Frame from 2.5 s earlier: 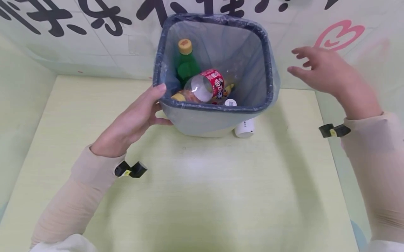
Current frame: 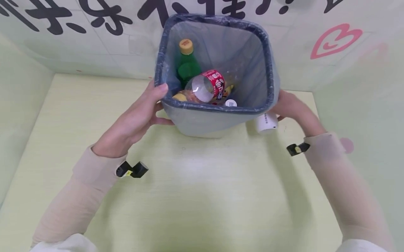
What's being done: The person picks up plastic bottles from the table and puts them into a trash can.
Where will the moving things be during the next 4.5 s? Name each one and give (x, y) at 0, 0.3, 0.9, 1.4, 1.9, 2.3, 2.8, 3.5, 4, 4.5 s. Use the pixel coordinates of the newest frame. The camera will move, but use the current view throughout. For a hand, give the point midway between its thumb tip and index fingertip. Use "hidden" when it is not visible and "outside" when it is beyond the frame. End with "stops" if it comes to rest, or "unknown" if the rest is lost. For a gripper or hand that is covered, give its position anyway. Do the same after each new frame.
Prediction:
clear bottle with white and orange label: (266, 120) (290, 92) (306, 75) (305, 45) (247, 39) (241, 48) (236, 70) (241, 76) stops
left hand: (162, 77) (163, 77) (163, 76) (164, 78) (163, 78) (163, 78) (164, 78) (165, 78) (163, 76) (151, 73)
right hand: (257, 100) (287, 79) (305, 58) (306, 27) (238, 18) (233, 28) (233, 30) (239, 37) (256, 36) (271, 38)

